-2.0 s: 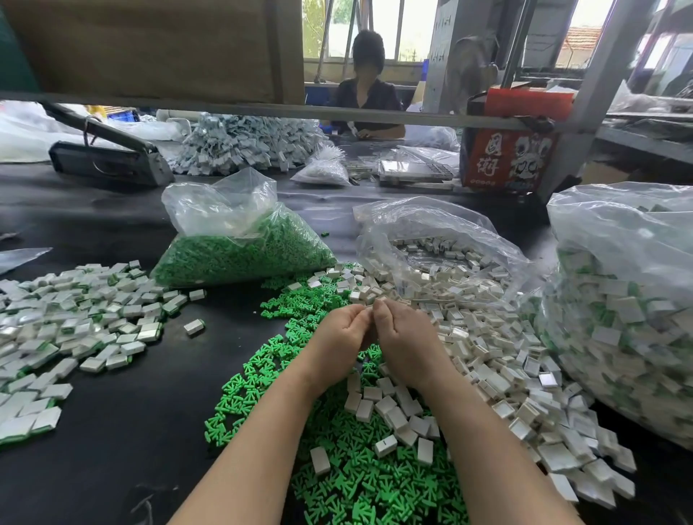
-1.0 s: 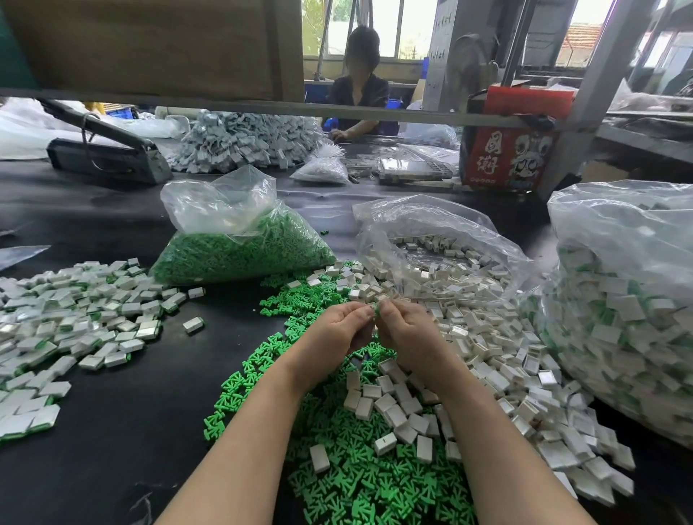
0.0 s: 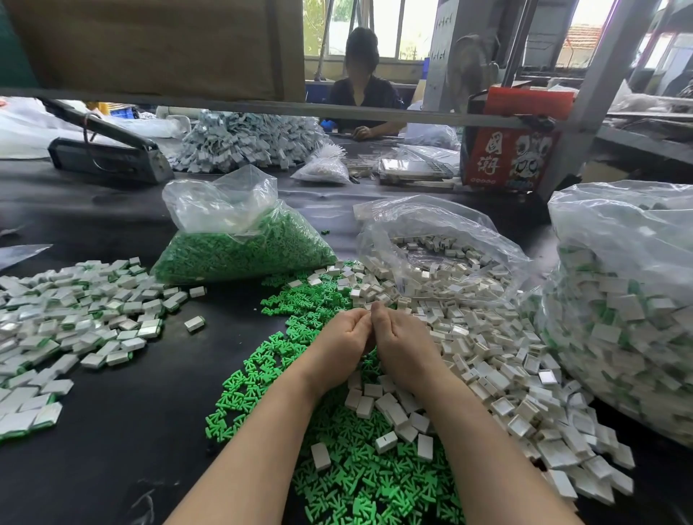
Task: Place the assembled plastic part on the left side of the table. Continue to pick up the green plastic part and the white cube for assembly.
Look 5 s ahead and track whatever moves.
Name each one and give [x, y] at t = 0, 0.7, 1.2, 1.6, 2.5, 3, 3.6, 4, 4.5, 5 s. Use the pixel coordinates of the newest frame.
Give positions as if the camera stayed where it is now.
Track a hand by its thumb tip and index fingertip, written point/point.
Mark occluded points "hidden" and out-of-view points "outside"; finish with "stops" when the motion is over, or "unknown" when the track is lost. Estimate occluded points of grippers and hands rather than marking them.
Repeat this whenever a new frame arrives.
white cube with green insert: hidden [376, 292] [374, 288] [374, 289] [373, 294] [350, 279] [228, 306] [166, 320] stops
left hand: [376, 312]/[395, 326] [378, 293]/[391, 285] [375, 298]/[384, 296] [374, 300]/[387, 298] [375, 298]/[380, 297] [345, 278]/[349, 278] [199, 318]/[191, 303] [330, 301]/[334, 294] [354, 326]/[362, 303] [363, 317]/[365, 312]
right hand: [373, 302]/[367, 339] [381, 280]/[348, 313] [376, 284]/[355, 305] [376, 288]/[354, 294] [380, 284]/[354, 310] [385, 291]/[372, 308] [389, 311]/[391, 311] [359, 318]/[385, 310] [377, 321]/[380, 316] [367, 322]/[373, 319]

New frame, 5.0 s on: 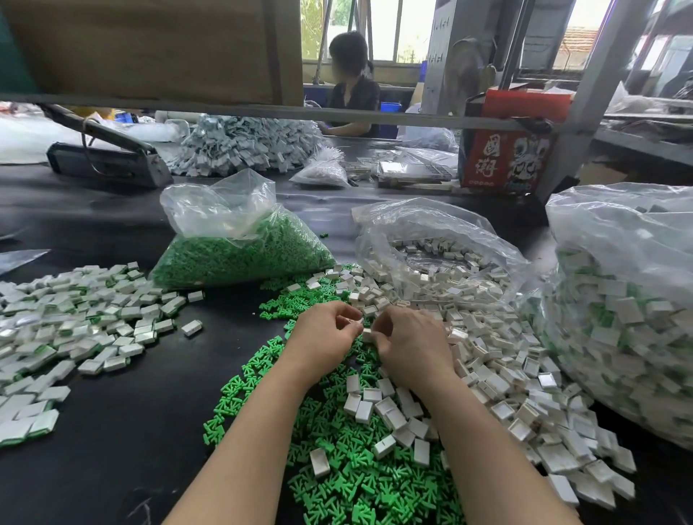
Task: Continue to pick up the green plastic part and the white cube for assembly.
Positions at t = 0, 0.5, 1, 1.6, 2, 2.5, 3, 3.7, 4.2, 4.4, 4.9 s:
white plastic cube: [356, 322] [345, 298] [344, 291] [351, 289] [362, 289] [366, 293] [365, 298] [363, 305] [365, 306] [364, 303] [362, 296]
small green plastic clip: hidden hidden hidden [372, 291] [380, 287] [376, 292] [374, 297] [369, 304] [373, 306] [374, 302] [375, 293]
left hand: [362, 321]/[364, 316] [349, 304]/[345, 293] [346, 299]/[343, 287] [350, 294]/[348, 279] [364, 295]/[358, 289] [374, 299]/[362, 295] [371, 306]/[363, 301] [361, 304]/[370, 324] [366, 305]/[371, 326] [359, 298]/[360, 324] [363, 299]/[378, 314]
right hand: [366, 326]/[372, 323] [344, 349]/[359, 339] [346, 354]/[354, 345] [374, 301]/[375, 291] [388, 291]/[384, 287] [382, 290]/[382, 287] [378, 297]/[379, 294] [374, 298]/[367, 318] [380, 298]/[374, 324] [394, 293]/[378, 319] [379, 293]/[381, 296]

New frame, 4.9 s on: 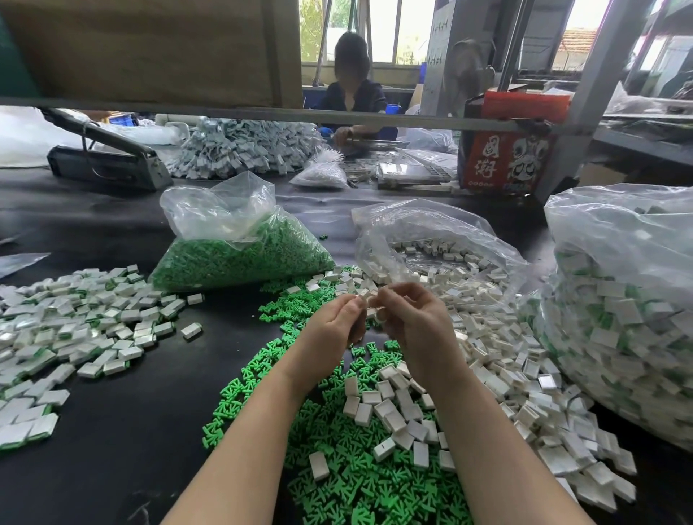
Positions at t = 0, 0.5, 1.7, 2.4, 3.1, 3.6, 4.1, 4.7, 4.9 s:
white plastic cube: [362, 299] [357, 301] [368, 300] [370, 303] [372, 306] [378, 296] [376, 291] stops
left hand: [363, 302]/[378, 317] [357, 301]/[367, 320] [368, 303]/[379, 324] [368, 310]/[383, 326] [371, 309]/[384, 321] [377, 298]/[396, 286] [377, 298]/[384, 299] [380, 304]/[384, 307] [381, 306]/[385, 309]
right hand: [378, 296]/[381, 299] [386, 292]/[377, 292] [378, 295]/[376, 303] [374, 304]/[365, 328] [382, 298]/[369, 329] [386, 283]/[351, 314] [380, 283]/[351, 292] [375, 298]/[354, 300] [374, 298]/[354, 302]

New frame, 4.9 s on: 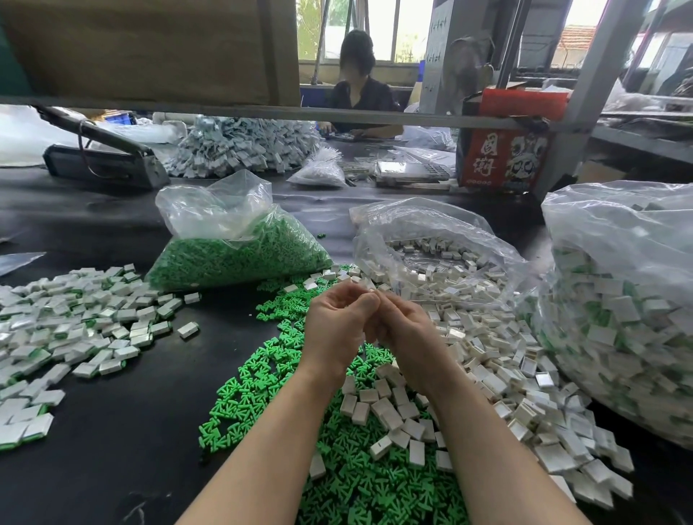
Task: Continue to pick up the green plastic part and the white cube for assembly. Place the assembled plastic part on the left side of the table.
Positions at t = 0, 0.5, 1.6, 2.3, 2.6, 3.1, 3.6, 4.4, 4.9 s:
white plastic cube: [371, 288] [372, 294] hidden [160, 330] stops
white plastic cube: hidden hidden [353, 331] [347, 332] [349, 337] [358, 306] [358, 292] [361, 292] [369, 303]
left hand: [377, 304]/[381, 307] [375, 292]/[378, 297] [238, 302]/[238, 292] [349, 329]/[353, 325] [345, 327]/[344, 323] [360, 312]/[355, 305] [360, 300]/[357, 289] [365, 300]/[364, 292] [377, 317]/[363, 309]
right hand: [371, 296]/[351, 299] [383, 284]/[351, 306] [378, 313]/[381, 313] [347, 351]/[351, 340] [351, 344]/[352, 342] [371, 309]/[366, 302] [372, 301]/[371, 293] [384, 293]/[383, 289] [383, 294]/[379, 287]

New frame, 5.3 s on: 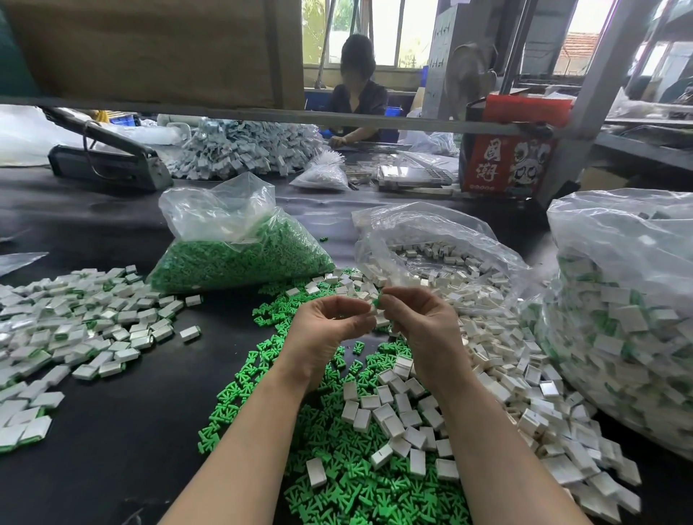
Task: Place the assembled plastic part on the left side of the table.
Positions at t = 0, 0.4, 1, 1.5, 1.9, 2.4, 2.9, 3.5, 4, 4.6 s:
left hand: [377, 323]/[372, 311] [373, 310]/[368, 300] [373, 311]/[369, 302] [368, 311]/[365, 300] [364, 311]/[363, 321] [373, 312]/[383, 329] [376, 314]/[386, 327] [371, 314]/[393, 332] [372, 316]/[383, 332] [372, 314]/[370, 325]
right hand: [381, 301]/[382, 296] [381, 301]/[383, 298] [381, 301]/[383, 298] [374, 306]/[375, 299] [378, 303]/[371, 321] [375, 307]/[368, 335] [377, 312]/[367, 341] [374, 310]/[370, 340] [375, 309]/[369, 343] [376, 305]/[374, 335]

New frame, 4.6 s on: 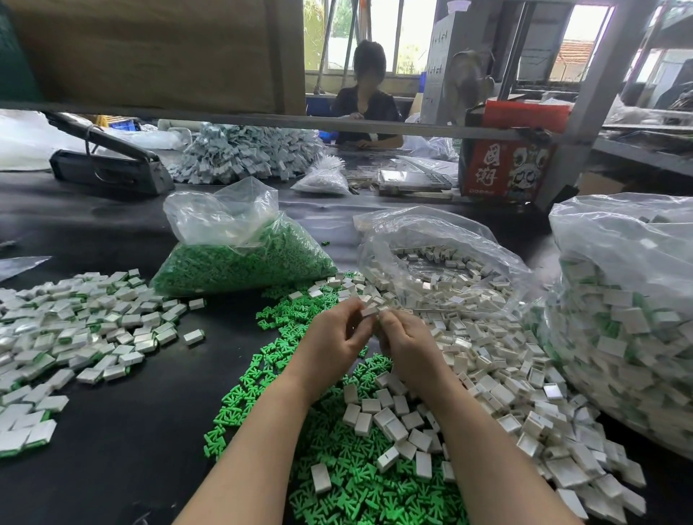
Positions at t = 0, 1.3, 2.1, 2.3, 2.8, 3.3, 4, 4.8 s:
left hand: [376, 317]/[374, 328] [366, 314]/[382, 326] [371, 313]/[380, 329] [370, 313]/[381, 325] [371, 315]/[384, 323] [373, 318]/[385, 323] [374, 318]/[390, 326] [375, 315]/[390, 331]
right hand: [380, 309]/[378, 338] [375, 308]/[374, 322] [380, 304]/[371, 324] [382, 302]/[372, 320] [379, 311]/[375, 333] [373, 313]/[370, 340] [379, 312]/[369, 340] [384, 308]/[371, 324]

